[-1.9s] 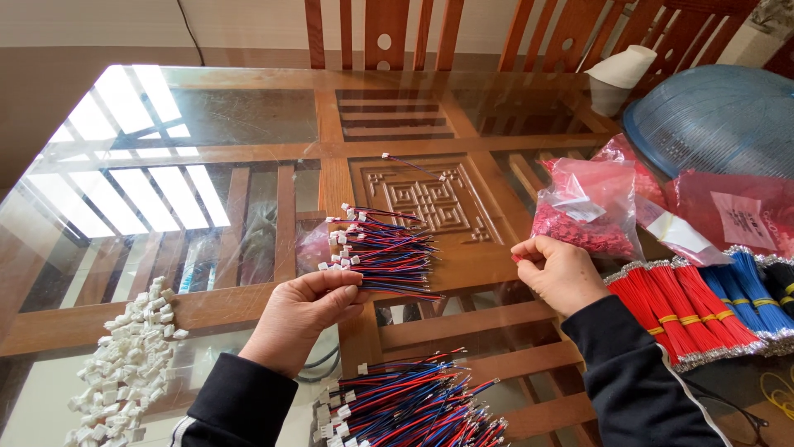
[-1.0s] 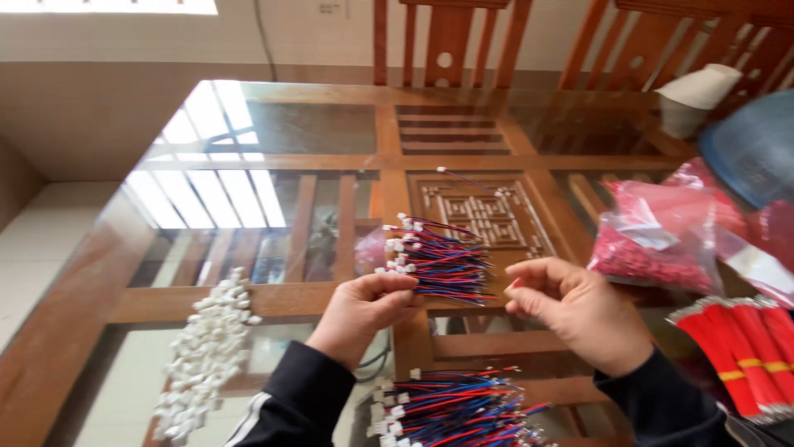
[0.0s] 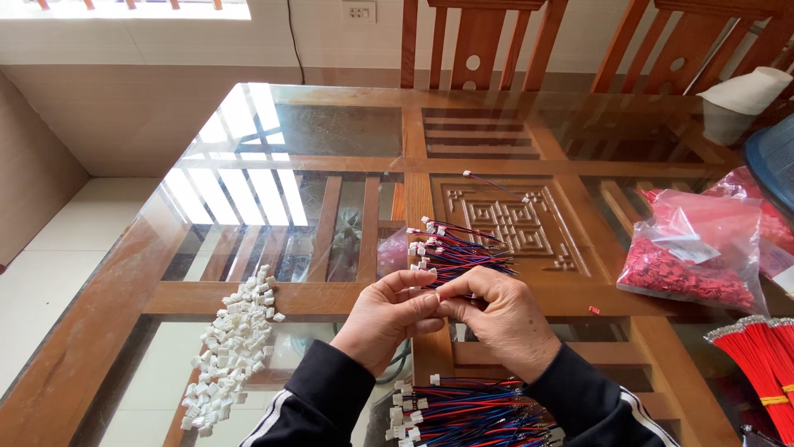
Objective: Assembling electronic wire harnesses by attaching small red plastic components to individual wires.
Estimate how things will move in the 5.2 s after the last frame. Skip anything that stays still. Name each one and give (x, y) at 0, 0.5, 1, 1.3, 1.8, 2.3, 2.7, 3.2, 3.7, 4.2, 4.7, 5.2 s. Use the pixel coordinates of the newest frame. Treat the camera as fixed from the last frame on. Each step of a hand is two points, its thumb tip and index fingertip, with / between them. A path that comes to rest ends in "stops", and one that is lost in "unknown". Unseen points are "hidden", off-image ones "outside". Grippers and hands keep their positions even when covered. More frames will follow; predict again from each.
red, blue and black wire harness with white plug: (439, 296) (436, 297) (439, 302) (444, 312) (445, 318) (446, 313) (449, 337) (449, 337) (449, 337) hidden hidden hidden
red, blue and black wire harness with white plug: hidden hidden hidden hidden hidden hidden (442, 287) (451, 306) (471, 305) (487, 320) (449, 301) (444, 302)
small red plastic clip: (594, 309) (594, 309) (594, 309) (594, 309) (594, 309) (594, 309) (594, 309) (594, 309) (551, 306) (507, 302) (460, 299) (443, 298)
left hand: (435, 299)/(432, 280) (435, 295)/(443, 303) (436, 303)/(443, 309) (446, 314)/(445, 318) (446, 319)/(442, 324) (444, 307)/(445, 317) (443, 291)/(439, 298) (443, 296)/(449, 293) (443, 302)/(449, 304) (440, 300)/(445, 303) (434, 293)/(438, 292) (435, 298)/(437, 295)
right hand: (438, 303)/(437, 298) (437, 305)/(433, 297) (441, 307)/(437, 303) (446, 317)/(440, 319) (447, 315)/(447, 324) (447, 310)/(440, 312) (449, 302)/(439, 278) (449, 340)/(462, 343) (576, 316)/(585, 298) (589, 299)/(593, 304) (462, 304)/(453, 293) (443, 307)/(449, 299)

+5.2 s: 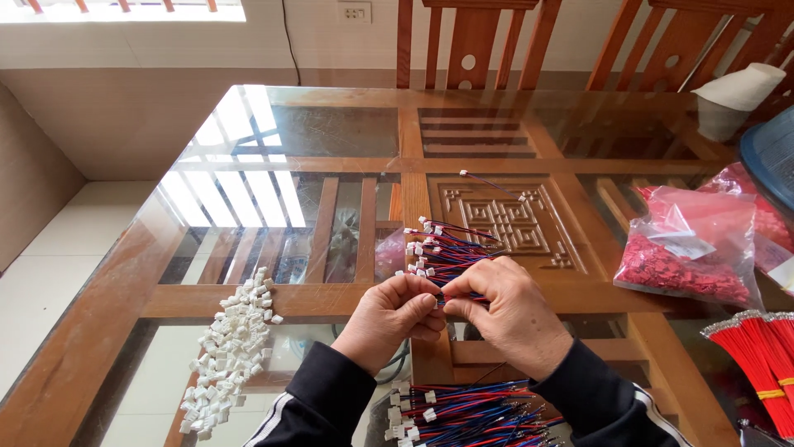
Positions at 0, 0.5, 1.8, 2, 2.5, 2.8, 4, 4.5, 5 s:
red, blue and black wire harness with white plug: (443, 302) (440, 301) (442, 312) (444, 317) (443, 317) (442, 320) (440, 316) (440, 307) hidden
left hand: (434, 297)/(436, 295) (433, 297)/(437, 300) (438, 306)/(440, 316) (442, 313)/(440, 322) (443, 315)/(441, 324) (442, 318)/(438, 330) (441, 311)/(441, 320) (434, 298)/(438, 306) (432, 291)/(428, 274)
right hand: (442, 306)/(447, 298) (438, 306)/(442, 303) (440, 312)/(436, 314) (446, 315)/(442, 321) (446, 316)/(450, 322) (446, 324)/(447, 328) (438, 321)/(442, 321) (442, 309)/(438, 309) (433, 385)/(447, 373)

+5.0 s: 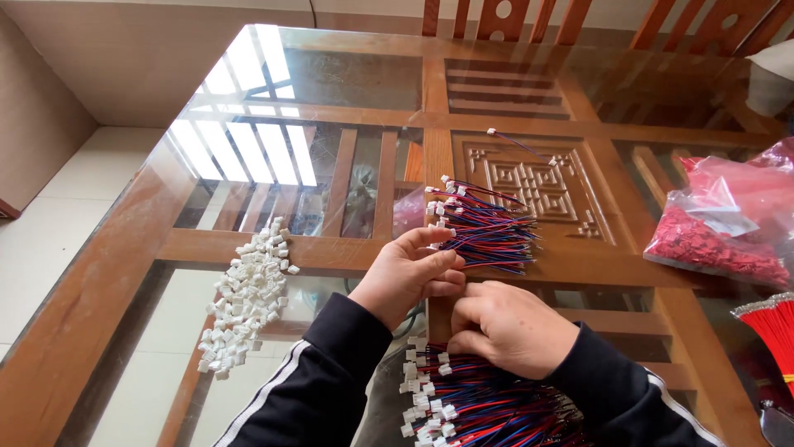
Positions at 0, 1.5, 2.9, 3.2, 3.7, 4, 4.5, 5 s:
clear zip bag of small red plastic parts: (722, 222) (739, 228) (725, 223) (725, 213) (708, 226) (708, 229) (714, 219) (724, 207)
left hand: (454, 254)/(450, 237) (456, 278)/(461, 263) (458, 271)/(463, 258) stops
right hand: (448, 347)/(463, 338) outside (755, 201)/(761, 203) (769, 189)/(756, 191) (735, 212)/(741, 203) (771, 212)/outside (756, 225)/(773, 196) (783, 201)/(784, 168)

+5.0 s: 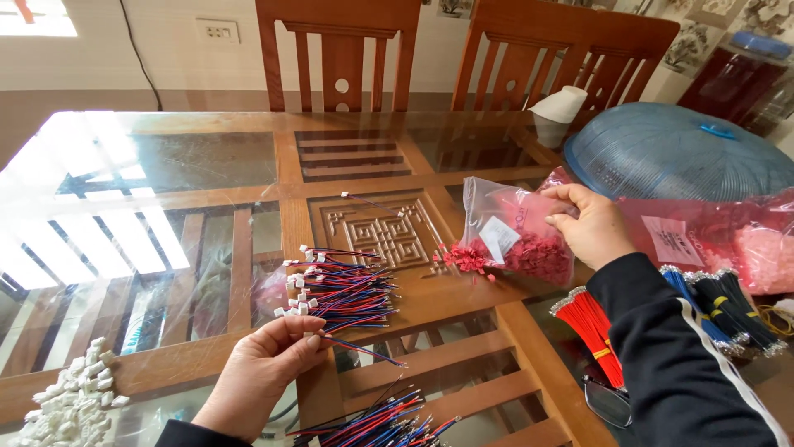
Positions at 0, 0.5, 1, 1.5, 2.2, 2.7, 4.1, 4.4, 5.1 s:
clear zip bag of small red plastic parts: (516, 232) (521, 237) (526, 238) (561, 213) (560, 243) stops
red, blue and black wire harness with white plug: (360, 349) (359, 351) (359, 354) (357, 353) (358, 351) (360, 354) (344, 331) (326, 329) (320, 338)
small red plastic clip: hidden (502, 288) (502, 288) (502, 288) (502, 288) (502, 288) (341, 316) (330, 328) hidden
right hand: (550, 220)/(543, 197) (532, 207)/(553, 190) (514, 207)/(520, 204) (593, 188)/(596, 194) (582, 223)/(583, 221) (515, 271)/(522, 265) (342, 326)/(338, 309) (330, 338)/(328, 322) (317, 345)/(313, 339)

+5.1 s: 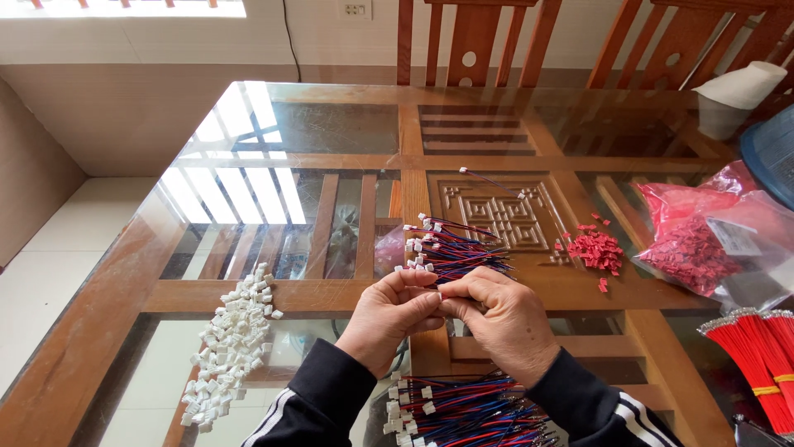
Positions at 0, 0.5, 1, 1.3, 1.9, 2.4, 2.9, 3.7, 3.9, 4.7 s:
red, blue and black wire harness with white plug: (442, 297) (442, 302) (449, 317) (447, 313) (444, 304) hidden hidden hidden hidden hidden
red, blue and black wire harness with white plug: hidden hidden hidden hidden hidden (431, 283) (452, 292) (478, 310) (480, 308) (487, 313)
left hand: (437, 296)/(433, 282) (438, 302)/(437, 283) (450, 319)/(453, 300) (444, 315)/(448, 285) (442, 304)/(442, 280) (432, 290)/(428, 278) (429, 281)/(433, 277) (439, 303)/(446, 295) (439, 303)/(443, 294) (440, 303)/(448, 297)
right hand: (440, 302)/(438, 296) (441, 307)/(437, 302) (447, 319)/(447, 315) (443, 317)/(443, 313) (448, 300)/(442, 301) (438, 381)/(449, 366) (440, 401)/(449, 381) (493, 289)/(491, 285) (606, 281)/(614, 289) (562, 262)/(561, 258)

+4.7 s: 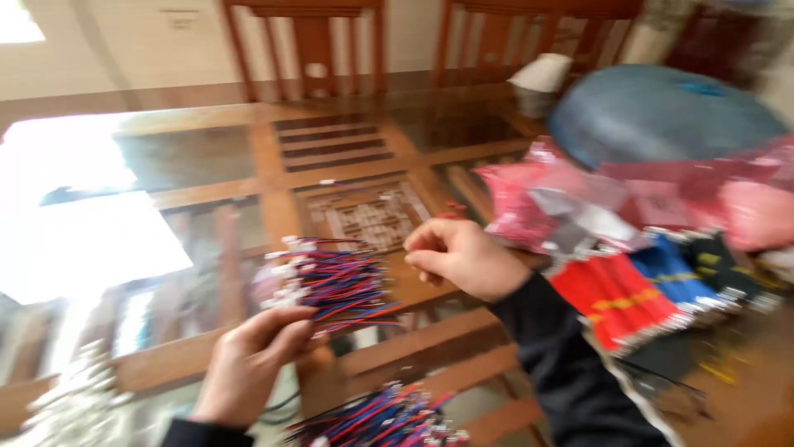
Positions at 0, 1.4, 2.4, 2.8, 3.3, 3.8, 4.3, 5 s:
red, blue and black wire harness with white plug: (356, 323) (323, 325) (316, 327) (319, 332) (321, 340) (329, 345) (318, 340) (329, 357)
left hand: (306, 328)/(315, 319) (313, 318)/(315, 313) (313, 328)/(308, 312) (313, 332)/(308, 309) (320, 341)/(317, 313) (331, 352)/(332, 319) (322, 341)/(309, 297) (334, 355)/(323, 301)
right hand: (409, 257)/(409, 253) (333, 330)/(324, 318) (312, 338)/(308, 329) (316, 340)/(319, 336) (324, 345)/(319, 345) (332, 345)/(335, 349) (310, 350)/(309, 348) (325, 359)/(322, 359)

